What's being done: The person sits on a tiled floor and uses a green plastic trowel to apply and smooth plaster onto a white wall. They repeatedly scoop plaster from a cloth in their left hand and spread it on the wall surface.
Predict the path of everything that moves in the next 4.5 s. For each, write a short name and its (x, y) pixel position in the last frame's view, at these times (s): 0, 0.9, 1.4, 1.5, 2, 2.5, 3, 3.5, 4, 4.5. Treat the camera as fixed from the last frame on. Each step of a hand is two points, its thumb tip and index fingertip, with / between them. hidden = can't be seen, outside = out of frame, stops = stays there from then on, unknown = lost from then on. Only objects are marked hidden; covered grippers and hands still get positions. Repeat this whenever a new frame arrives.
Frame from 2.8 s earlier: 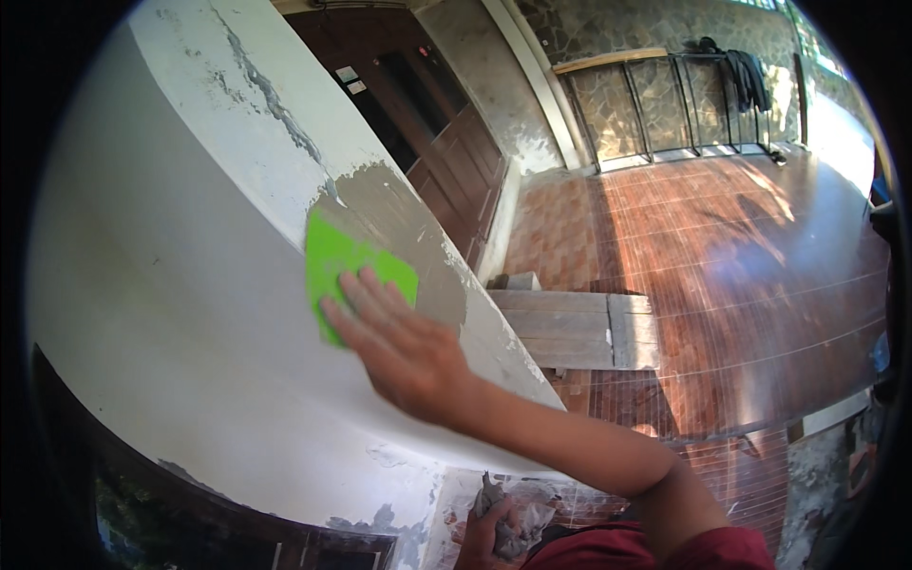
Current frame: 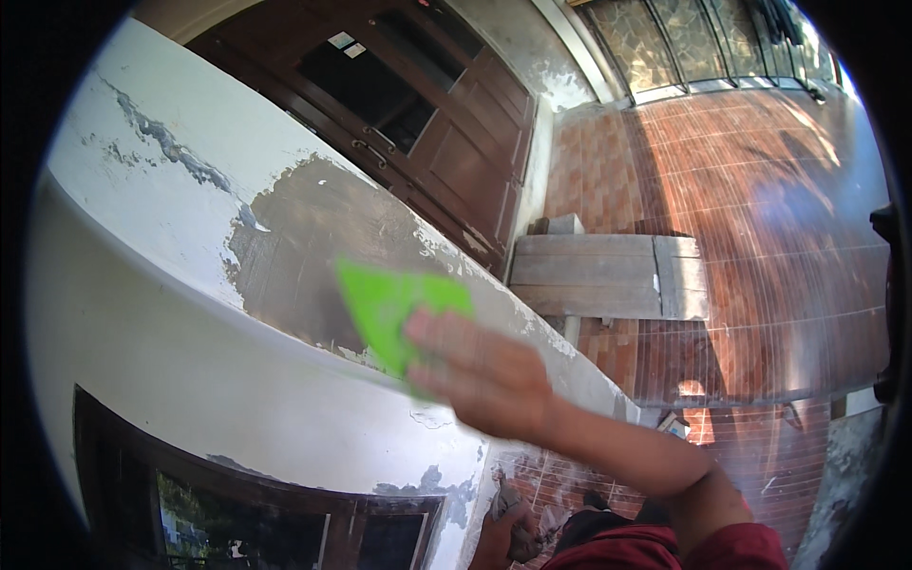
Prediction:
green plastic trowel: (399, 313) (382, 413) (342, 433) (385, 302) (350, 298) (308, 243) (381, 311) (545, 334) (208, 141) (239, 180)
grey bag of plaster: hidden (536, 532) (540, 529) (520, 524) (519, 523) (514, 507) (524, 503) (545, 484) (523, 509) (500, 523)
right hand: (424, 398)/(400, 375) (418, 465)/(393, 457) (389, 473)/(354, 471) (404, 371)/(377, 361) (378, 369)/(349, 351) (336, 325)/(294, 307) (445, 301)/(453, 227) (586, 331)/(577, 288) (245, 195)/(215, 126) (247, 209)/(226, 159)

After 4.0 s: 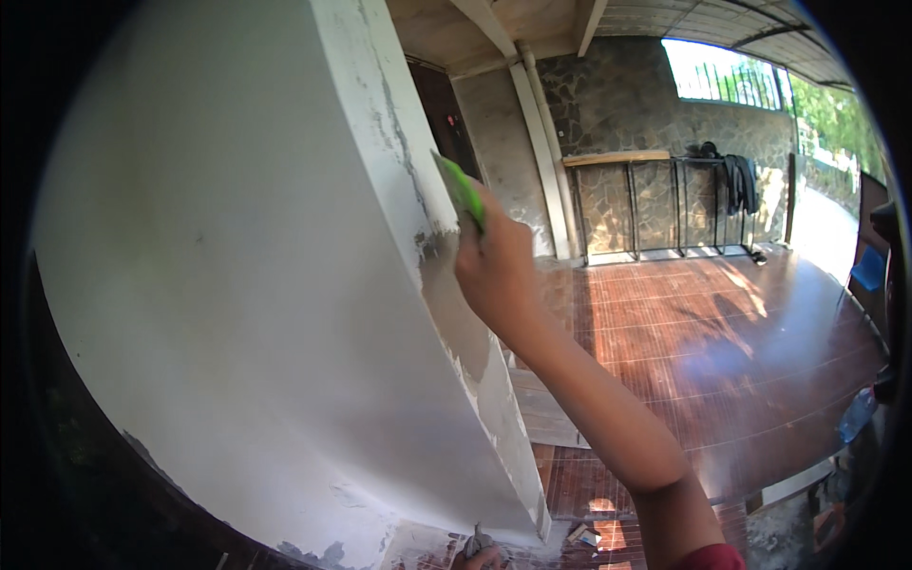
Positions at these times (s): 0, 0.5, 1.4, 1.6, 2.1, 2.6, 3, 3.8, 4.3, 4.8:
green plastic trowel: (460, 190) (502, 229) (436, 223) (513, 327) (595, 473) (600, 465) (592, 457) (581, 484) (579, 485) (584, 490)
grey bag of plaster: (482, 549) (458, 563) outside outside outside outside (504, 553) (553, 550) (546, 547) (543, 548)
left hand: (497, 540)/(503, 542) (477, 548)/(484, 551) (463, 561)/(470, 563) (464, 565)/(471, 566) outside outside (523, 564)/(523, 567) (555, 544)/(560, 550) (556, 542)/(556, 551) (553, 538)/(552, 547)
right hand: (468, 232)/(467, 185) (499, 243)/(494, 214) (446, 243)/(444, 226) (519, 345)/(523, 314) (621, 481)/(617, 446) (617, 467)/(611, 451) (608, 458)/(602, 442) (598, 472)/(585, 460) (597, 471)/(584, 460) (601, 478)/(589, 466)

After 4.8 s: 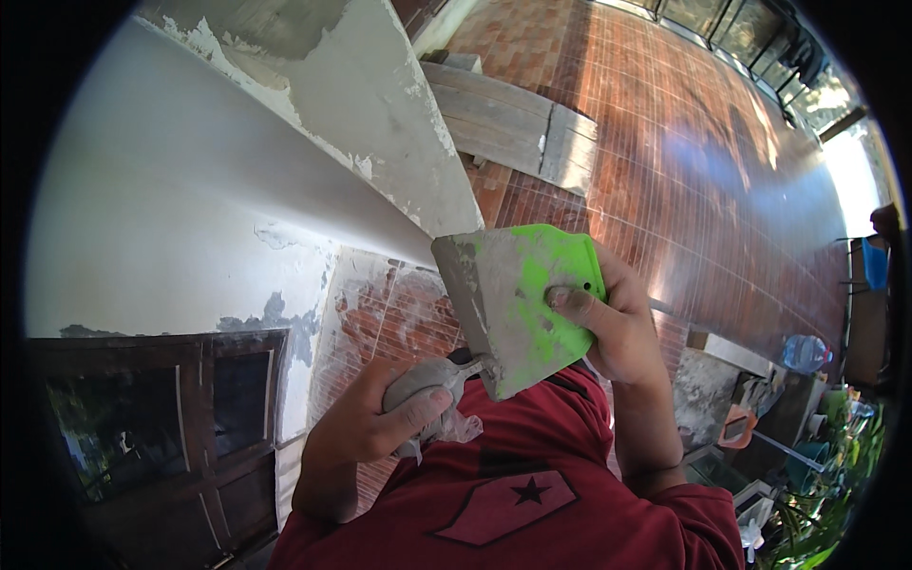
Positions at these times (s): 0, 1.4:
grey bag of plaster: (426, 400) (383, 361)
left hand: (441, 393)/(445, 392) (355, 358)/(384, 346)

